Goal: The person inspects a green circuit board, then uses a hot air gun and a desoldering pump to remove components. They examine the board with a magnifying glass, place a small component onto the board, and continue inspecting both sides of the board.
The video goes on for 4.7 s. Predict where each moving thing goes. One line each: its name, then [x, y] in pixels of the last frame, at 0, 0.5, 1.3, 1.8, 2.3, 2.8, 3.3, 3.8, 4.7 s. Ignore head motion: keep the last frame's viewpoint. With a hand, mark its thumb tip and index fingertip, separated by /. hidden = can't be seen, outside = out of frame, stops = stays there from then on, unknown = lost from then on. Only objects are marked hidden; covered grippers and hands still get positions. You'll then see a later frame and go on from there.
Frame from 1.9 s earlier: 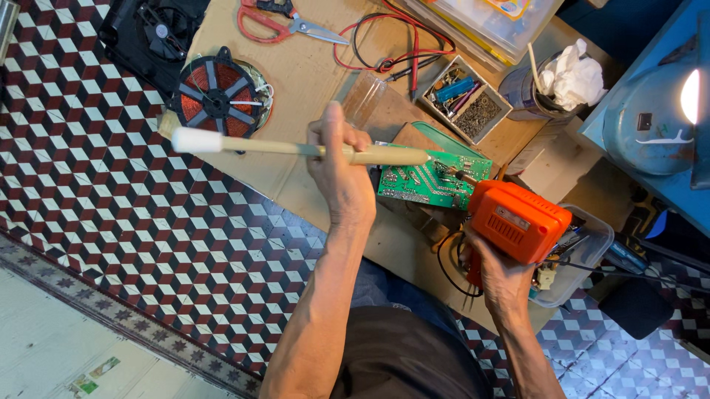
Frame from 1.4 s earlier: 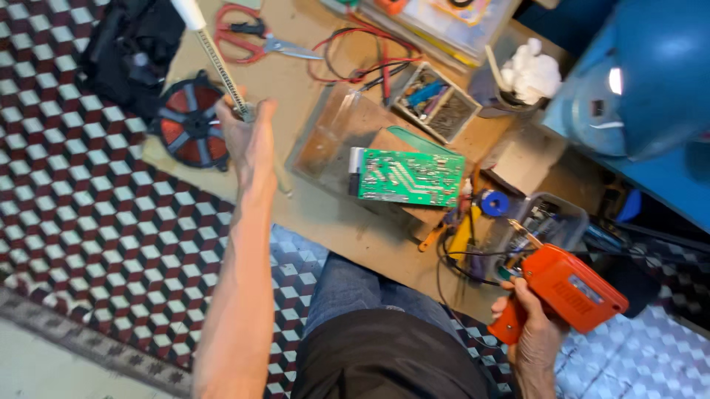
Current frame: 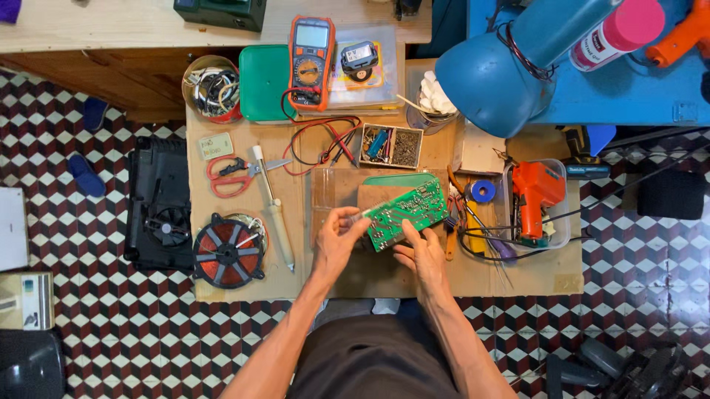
green circuit board: [406, 215] [430, 233] [456, 239] [448, 190] [451, 179] stops
left hand: [366, 221]/[357, 209] [409, 285]/[403, 257] [452, 241]/[455, 233] [422, 202]/[427, 199] [422, 191]/[427, 185] [426, 191]/[430, 187] stops
right hand: [408, 225]/[412, 225] [444, 248]/[416, 232] [467, 257]/[446, 244] [421, 209]/[453, 188] [427, 195]/[474, 167] [428, 198]/[477, 169] [431, 196]/[470, 171] [431, 198]/[465, 173] [429, 198]/[461, 176]

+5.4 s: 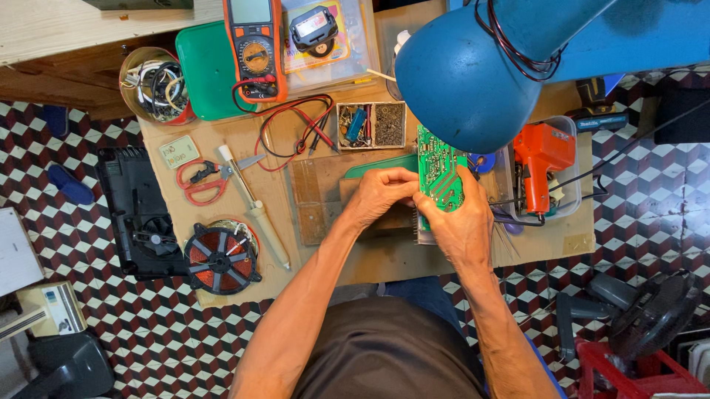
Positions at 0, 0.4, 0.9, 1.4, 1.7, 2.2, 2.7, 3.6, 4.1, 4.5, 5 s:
green circuit board: [440, 178] [439, 178] [434, 173] [437, 182] [410, 192] [376, 190] [374, 219] [370, 226] [422, 188] [417, 178] [441, 187]
left hand: [417, 184]/[422, 184] [419, 185]/[418, 182] [409, 181]/[415, 176] [409, 185]/[413, 183] [390, 185]/[394, 182] [359, 168]/[358, 162] [340, 187]/[338, 179] [315, 201]/[317, 192] [430, 176]/[434, 177] [388, 185]/[381, 176] [483, 194]/[480, 176]
right hand: [418, 196]/[453, 165] [418, 199]/[452, 168] [402, 199]/[455, 165] [398, 208]/[456, 176] [385, 208]/[423, 177] [372, 208]/[387, 178] [421, 223]/[433, 234] [375, 234]/[395, 163] outside outside outside

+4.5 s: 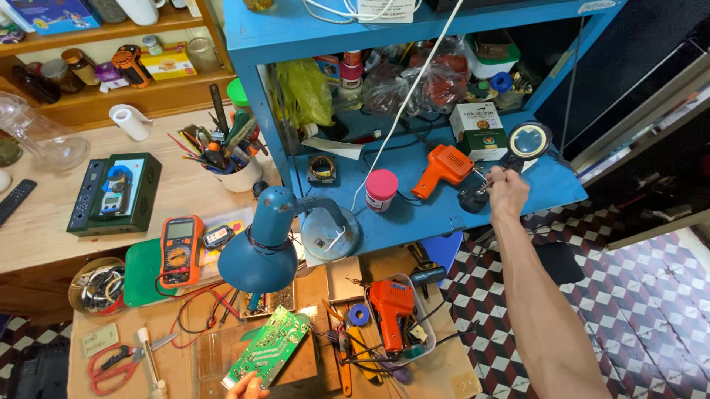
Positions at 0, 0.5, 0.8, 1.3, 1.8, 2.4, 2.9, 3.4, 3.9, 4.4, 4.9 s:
green circuit board: [270, 349] [219, 343] [219, 343] [219, 343] [261, 341] [258, 343] [242, 340] [242, 335] [252, 331] stops
black magnifying glass with stand: [528, 142] [423, 216] [296, 341] [273, 343] [254, 331] [275, 315] [270, 310] [245, 336] [244, 333] stops
left hand: [257, 360]/[256, 353] [288, 352]/[294, 340] [328, 347]/[343, 334] [269, 340]/[269, 325] [270, 335]/[270, 324] [273, 333]/[276, 330] [260, 337]/[277, 329] [263, 337]/[273, 325] [264, 329]/[274, 323] stops
right hand: [494, 167]/[490, 173] [428, 262]/[414, 255] [357, 378]/[352, 391] [313, 390]/[312, 390] [286, 363]/[286, 364] [299, 352]/[294, 359] [298, 348]/[290, 353] [287, 378]/[290, 365] [284, 377]/[287, 362] stops

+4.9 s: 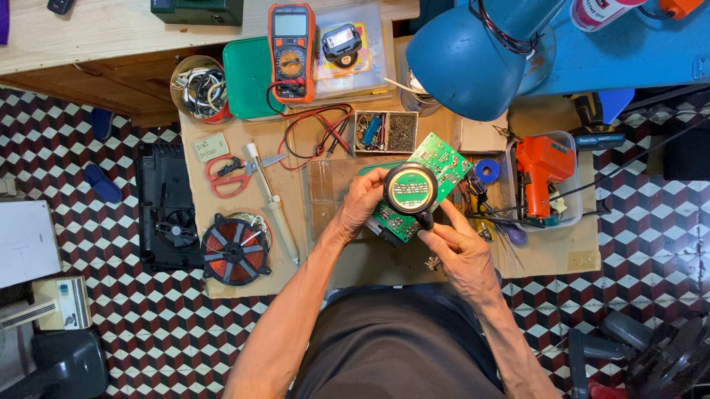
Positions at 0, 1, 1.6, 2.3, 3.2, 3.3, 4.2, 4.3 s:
black magnifying glass with stand: [410, 190] [411, 189] [434, 180] [444, 174] [445, 175] [444, 174] [412, 198] [412, 197]
right hand: [425, 236]/[422, 219] [426, 236]/[423, 218] [438, 229]/[429, 225] [443, 223]/[435, 229] [444, 225]/[433, 220] [443, 224]/[432, 221] [429, 242]/[425, 225] [429, 241]/[425, 224]

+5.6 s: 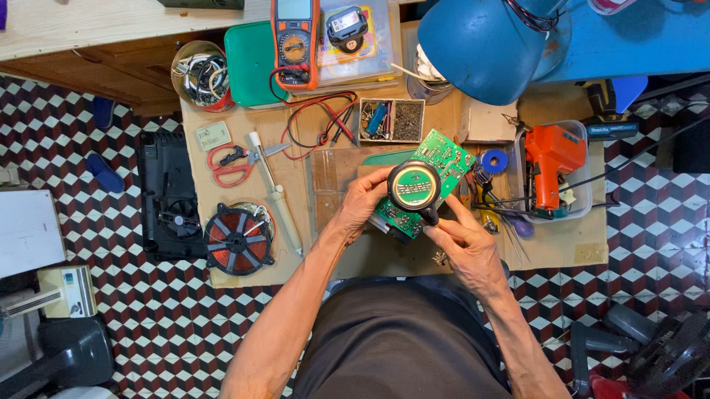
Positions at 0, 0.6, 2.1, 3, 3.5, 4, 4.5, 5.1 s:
green circuit board: [423, 184] [423, 185] [447, 177] [445, 177] [446, 178] [440, 182] [438, 182] [433, 182]
black magnifying glass with stand: [414, 187] [414, 187] [434, 184] [433, 182] [429, 184] [427, 184] [424, 185] [414, 189]
left hand: [394, 182]/[403, 171] [394, 183]/[404, 171] [414, 174]/[426, 160] [413, 173]/[423, 157] [421, 178]/[422, 156] [417, 185]/[410, 167] [410, 182]/[409, 167] [410, 187]/[403, 170]
right hand: [430, 233]/[427, 217] [430, 234]/[427, 217] [448, 234]/[446, 213] [447, 232]/[444, 213] [442, 234]/[441, 214] [441, 232]/[439, 214] [439, 233]/[437, 215] [432, 235]/[429, 218]

